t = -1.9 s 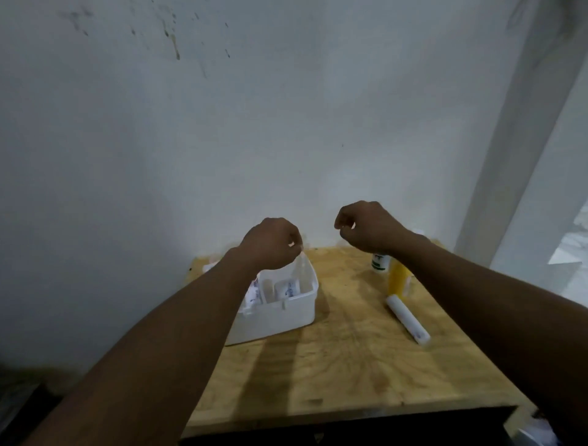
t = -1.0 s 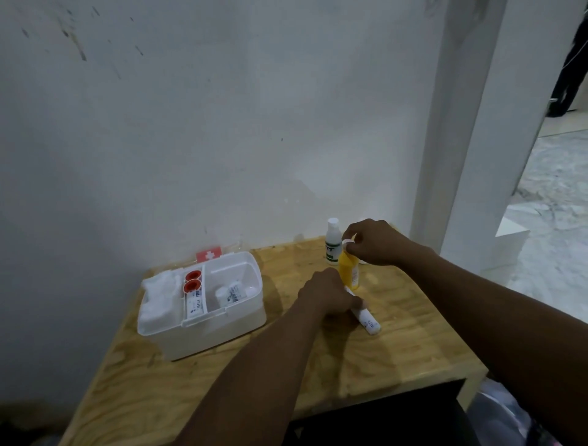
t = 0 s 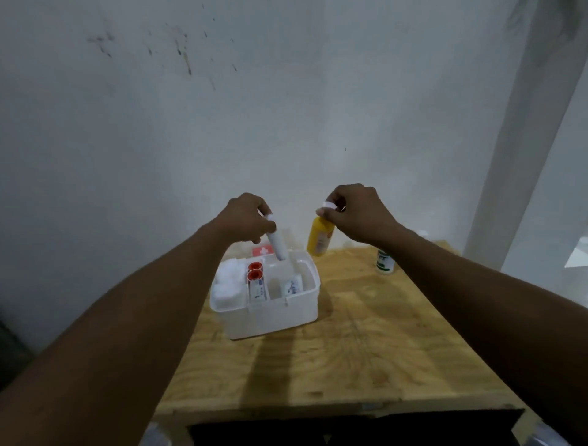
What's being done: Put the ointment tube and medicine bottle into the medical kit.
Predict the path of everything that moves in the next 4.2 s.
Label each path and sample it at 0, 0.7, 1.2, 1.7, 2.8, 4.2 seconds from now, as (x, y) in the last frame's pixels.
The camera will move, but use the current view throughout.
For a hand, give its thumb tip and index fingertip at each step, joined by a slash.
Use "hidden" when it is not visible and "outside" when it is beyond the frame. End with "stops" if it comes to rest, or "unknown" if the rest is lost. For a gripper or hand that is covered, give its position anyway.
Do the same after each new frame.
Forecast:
white ointment tube: (276, 239) hidden hidden (275, 291) hidden (276, 294)
yellow medicine bottle: (321, 233) (289, 272) (284, 279) stops
white bottle with green label: (385, 260) (385, 260) (385, 260) (385, 260) (391, 256) (277, 262)
plain white bottle: (414, 257) (414, 257) (414, 257) (414, 257) (418, 254) (302, 264)
left hand: (274, 227)/(268, 219) (277, 289)/(274, 278) (274, 296)/(269, 288) (274, 283)/(269, 277) (388, 248)/(393, 237) (281, 248)/(280, 240)
right hand: (318, 207)/(328, 207) (284, 260)/(289, 253) (282, 273)/(283, 268) (288, 260)/(288, 255) (414, 243)/(415, 235) (298, 255)/(298, 246)

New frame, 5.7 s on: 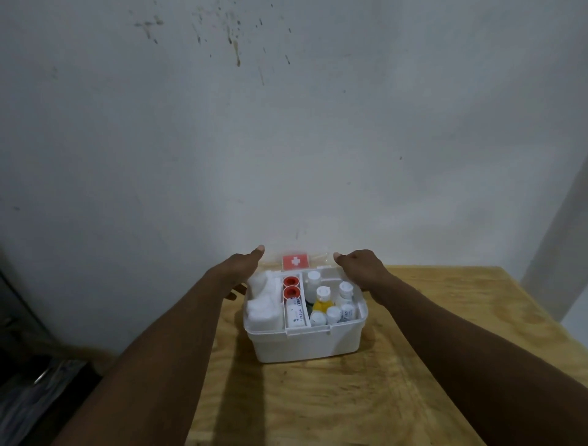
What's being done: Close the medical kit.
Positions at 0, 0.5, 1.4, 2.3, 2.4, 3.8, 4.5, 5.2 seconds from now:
white medical kit with clear lid and red latch: (305, 315) (306, 313) (305, 314) (303, 316) (303, 316) (305, 314) (306, 312) (394, 305)
left hand: (262, 244)/(253, 270) (255, 240)/(251, 266) (253, 253)/(250, 281) (274, 273)/(266, 259) (275, 273)/(267, 259) (276, 272)/(266, 257) (260, 279)/(261, 285) (353, 265)/(350, 271)
right hand: (335, 251)/(342, 274) (337, 249)/(341, 263) (350, 263)/(350, 267) (304, 337)/(310, 264) (304, 338)/(310, 264) (303, 336)/(311, 263) (340, 270)/(353, 263) (434, 267)/(442, 261)

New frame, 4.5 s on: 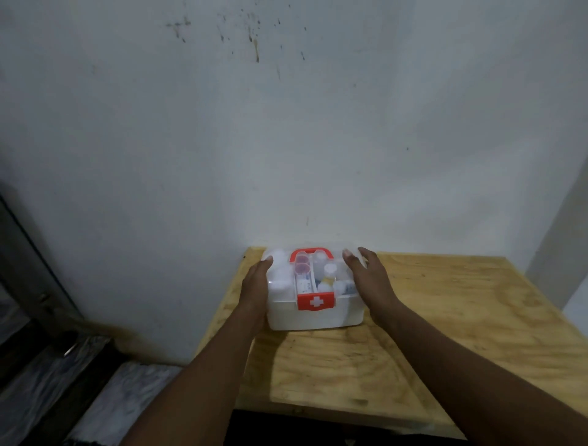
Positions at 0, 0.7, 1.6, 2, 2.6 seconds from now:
white medical kit with clear lid and red latch: (314, 289) (396, 285) (405, 287) (400, 270) (392, 252)
left hand: (274, 255)/(273, 264) (359, 245)/(356, 253) (389, 255)/(362, 249) (380, 242)/(358, 237) (379, 226)/(357, 222)
right hand: (346, 250)/(359, 245) (435, 249)/(444, 246) (427, 266)/(429, 256) (419, 246)/(419, 239) (408, 233)/(412, 225)

